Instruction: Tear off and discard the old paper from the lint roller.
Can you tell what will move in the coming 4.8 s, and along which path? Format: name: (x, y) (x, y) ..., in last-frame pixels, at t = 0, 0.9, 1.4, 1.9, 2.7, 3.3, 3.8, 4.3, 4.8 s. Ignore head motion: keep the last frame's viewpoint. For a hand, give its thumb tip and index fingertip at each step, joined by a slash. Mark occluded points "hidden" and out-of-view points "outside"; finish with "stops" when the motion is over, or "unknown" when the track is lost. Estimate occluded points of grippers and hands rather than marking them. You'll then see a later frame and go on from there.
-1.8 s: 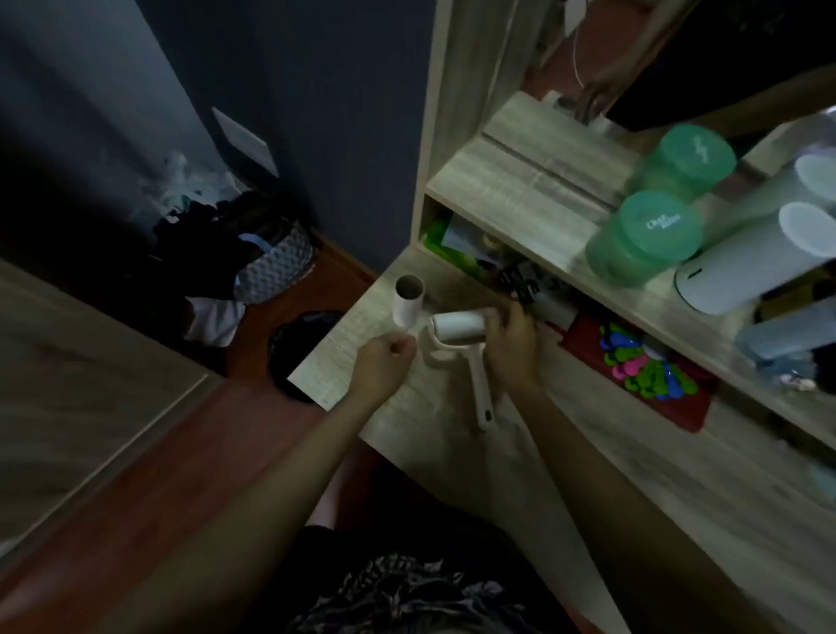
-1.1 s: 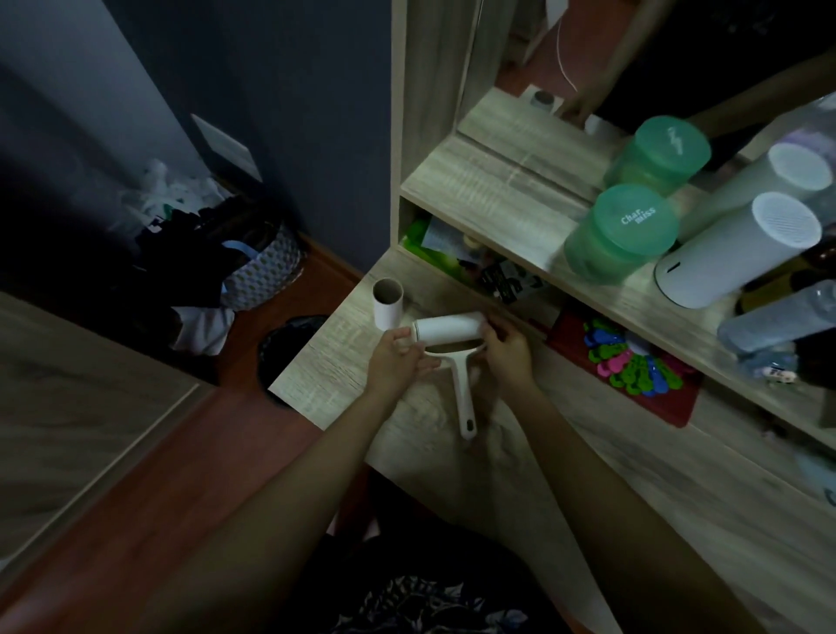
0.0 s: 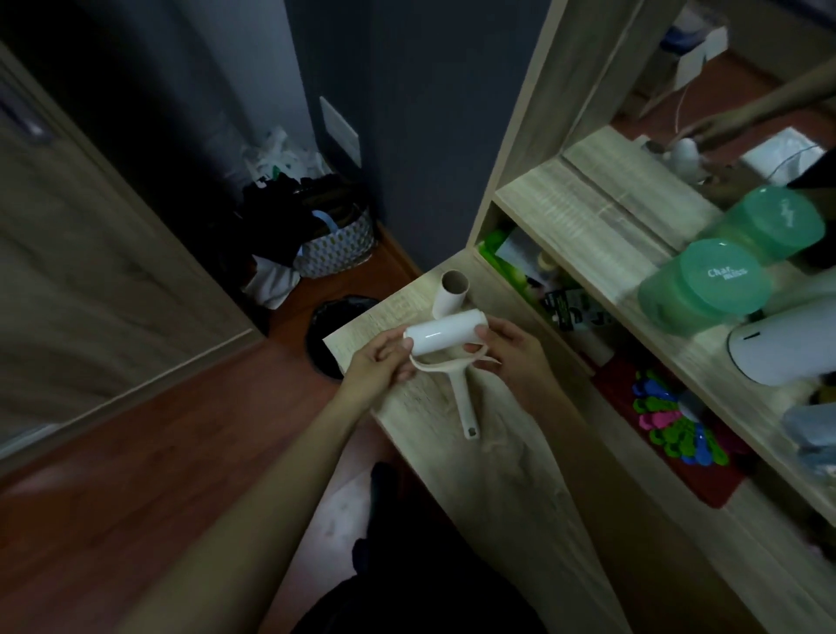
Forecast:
white lint roller handle: (457, 374) (460, 386) (450, 366) (454, 377) (458, 395) (460, 399) (472, 406) (464, 406) (454, 402)
white lint paper roll: (445, 333) (425, 359) (415, 344) (420, 353) (443, 349) (436, 348) (442, 358) (429, 351) (431, 346)
left hand: (413, 342)/(417, 330) (435, 388)/(416, 359) (422, 365)/(406, 328) (424, 379)/(411, 343) (462, 366)/(441, 318) (451, 363)/(431, 325) (457, 366)/(439, 339) (442, 357)/(428, 335) (431, 361)/(421, 347)
right hand: (479, 331)/(476, 320) (460, 347)/(452, 324) (440, 345)/(438, 316) (448, 352)/(446, 326) (473, 335)/(466, 323) (464, 334)/(455, 326) (468, 340)/(460, 342) (460, 336)/(454, 337) (468, 329)/(456, 319)

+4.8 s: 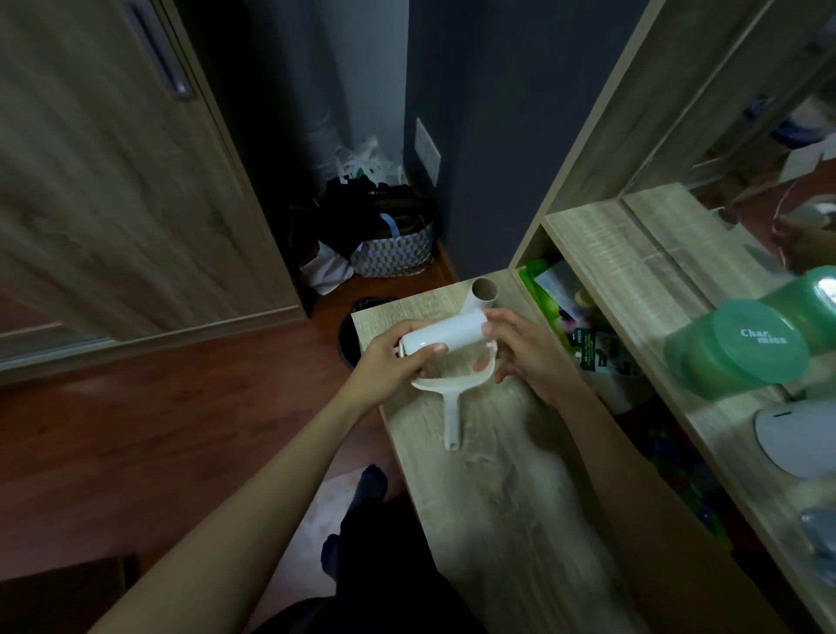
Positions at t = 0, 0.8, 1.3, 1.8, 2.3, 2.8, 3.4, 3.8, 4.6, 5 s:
white lint roller handle: (451, 393) (458, 389) (448, 391) (445, 391) (453, 395) (461, 406) (461, 407) (487, 414) (493, 419) (493, 419)
white lint paper roll: (444, 335) (479, 335) (472, 336) (474, 327) (484, 316) (483, 325) (481, 333) (489, 335) (482, 339) (481, 342)
left hand: (439, 347)/(435, 334) (432, 333)/(436, 326) (440, 342)/(425, 330) (439, 339)/(429, 328) (431, 340)/(424, 346) (434, 369)/(431, 360) (421, 342)/(427, 342) (450, 383)/(452, 382) (447, 320)/(454, 307) (443, 331)/(447, 321)
right hand: (482, 328)/(474, 317) (494, 331)/(485, 331) (485, 334)/(474, 334) (488, 329)/(476, 331) (494, 324)/(491, 316) (492, 340)/(492, 329) (489, 348)/(490, 335) (497, 352)/(498, 339) (494, 355)/(494, 336) (491, 359)/(491, 337)

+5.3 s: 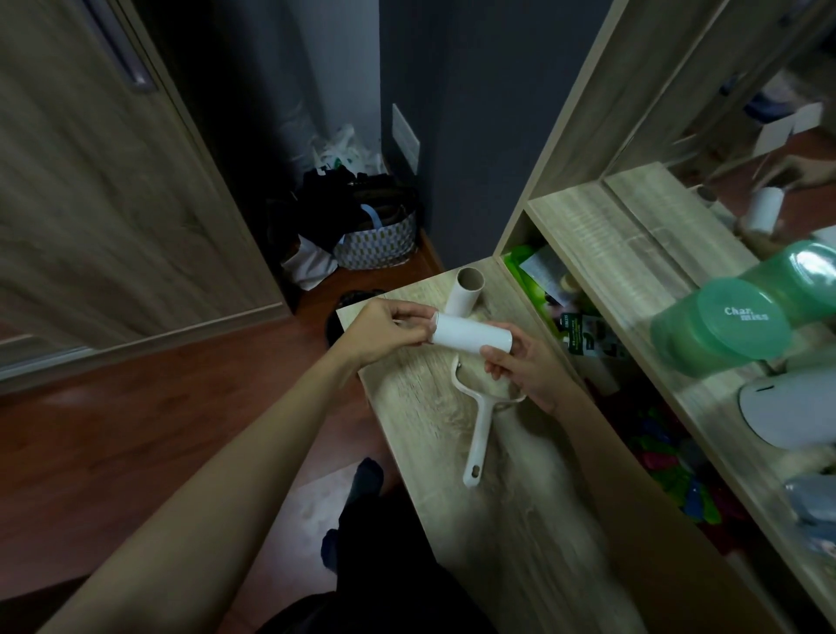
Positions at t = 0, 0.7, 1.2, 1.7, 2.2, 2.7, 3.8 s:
white lint paper roll: (472, 336) (473, 338) (481, 339) (484, 336) (470, 334) (432, 323) (376, 313)
round white end cap: (434, 327) (431, 326) (418, 331) (427, 359) stops
round white end cap: hidden hidden hidden hidden hidden (482, 333) (436, 338)
left hand: (428, 331)/(434, 318) (427, 340)/(440, 321) (415, 333)/(422, 317) (422, 358)/(410, 362) (442, 325)/(444, 310) (406, 318)/(410, 306) (351, 312)/(354, 303)
right hand: (481, 352)/(480, 328) (481, 355)/(484, 328) (489, 356)/(491, 333) (492, 353)/(496, 331) (478, 350)/(480, 326) (471, 336)/(474, 318) (431, 335)/(440, 333)

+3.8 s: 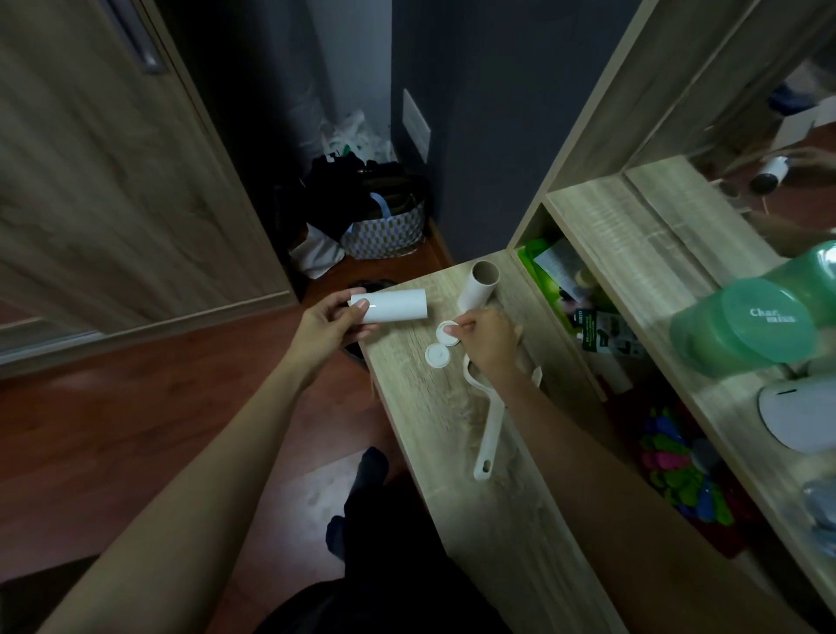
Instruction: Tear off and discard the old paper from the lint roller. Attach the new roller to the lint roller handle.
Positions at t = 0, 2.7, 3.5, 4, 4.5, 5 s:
white lint paper roll: (389, 306) (345, 294) hidden hidden hidden hidden
white lint paper roll: (477, 286) (477, 286) (477, 286) (482, 282) (417, 259) (388, 276)
left hand: (364, 304)/(367, 295) (322, 254)/(333, 254) (464, 252)/(477, 230) (487, 295)/(497, 270) (407, 244)/(401, 229) (369, 264)/(364, 255)
right hand: (443, 329)/(452, 327) (398, 258)/(404, 255) (494, 307)/(497, 292) (502, 337)/(506, 325) (445, 329)/(452, 315) (440, 334)/(450, 322)

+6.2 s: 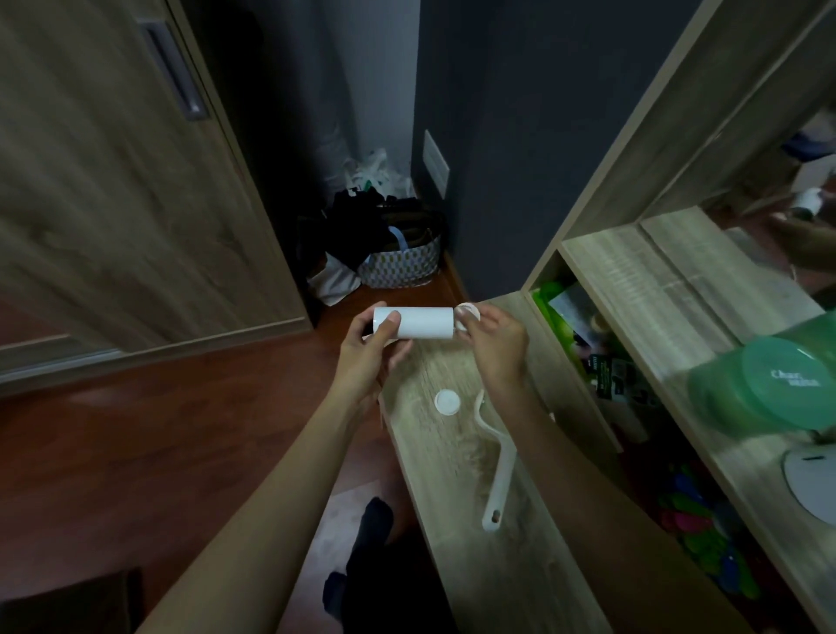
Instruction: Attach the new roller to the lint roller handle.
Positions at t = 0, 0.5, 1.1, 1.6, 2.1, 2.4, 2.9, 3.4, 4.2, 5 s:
white lint paper roll: (414, 323) (436, 325) (438, 324) (454, 329) (494, 351) (498, 355) (499, 350) (492, 334) (489, 333) (482, 363)
round white end cap: (447, 403) (447, 403) (447, 403) (447, 403) (447, 403) (447, 400) (433, 363) (444, 328) (449, 330) hidden
round white end cap: (466, 314) (483, 324) (479, 326) (492, 326) hidden hidden hidden hidden hidden hidden
left hand: (396, 315)/(389, 306) (418, 315)/(411, 307) (421, 316)/(412, 305) (438, 331)/(428, 313) (453, 431)/(446, 376) (449, 417)/(450, 384) (443, 373)/(442, 370) (442, 331)/(455, 327) (451, 341)/(450, 327) (482, 386)/(487, 350)
right hand: (460, 313)/(464, 308) (473, 324)/(466, 303) (482, 330)/(479, 315) (488, 331)/(491, 321) (521, 351)/(523, 346) (523, 356)/(526, 350) (527, 350)/(529, 346) (519, 337)/(520, 332) (517, 336)/(518, 329) (509, 349)/(511, 335)

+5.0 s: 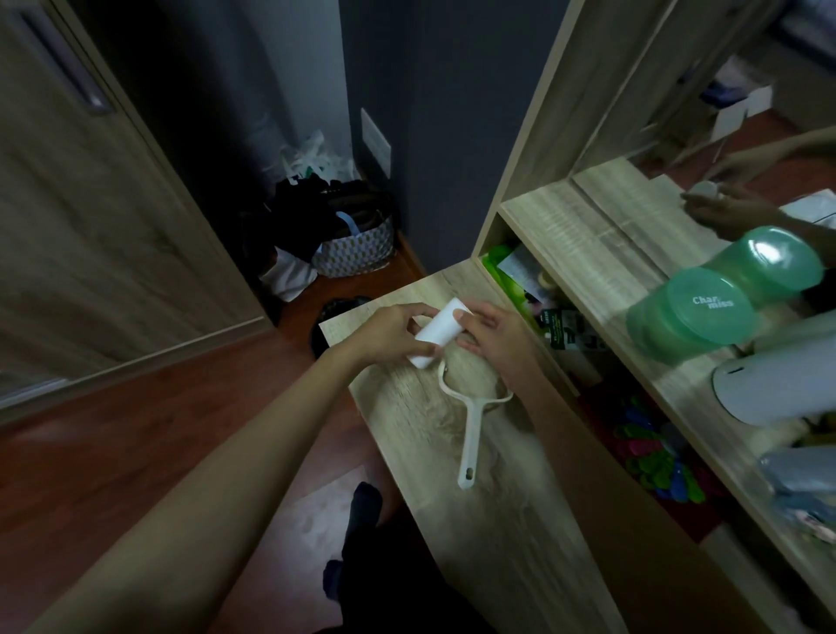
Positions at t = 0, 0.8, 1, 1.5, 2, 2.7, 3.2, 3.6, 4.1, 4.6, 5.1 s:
white lint roller handle: (475, 410) (471, 414) (478, 409) (472, 349) (459, 350) (464, 357) (461, 352) (454, 347) stops
white lint paper roll: (439, 332) (425, 333) (420, 329) (409, 302) (421, 310) (444, 321) (416, 317) (415, 318) (417, 316) (422, 315) (425, 319)
left hand: (440, 353)/(442, 319) (431, 348)/(423, 323) (426, 342)/(417, 318) (415, 314)/(411, 305) (426, 324)/(421, 312) (450, 338)/(438, 288) (427, 328)/(412, 279) (424, 323)/(403, 293) (424, 316)/(404, 292) (428, 321)/(414, 286) (436, 326)/(418, 289)
right hand: (461, 314)/(462, 300) (490, 388)/(487, 410) (499, 387)/(493, 397) (485, 306)/(472, 313) (475, 299)/(470, 301) (473, 305)/(471, 306) (470, 300)/(467, 306) (466, 294)/(465, 298) (469, 291)/(466, 296) stops

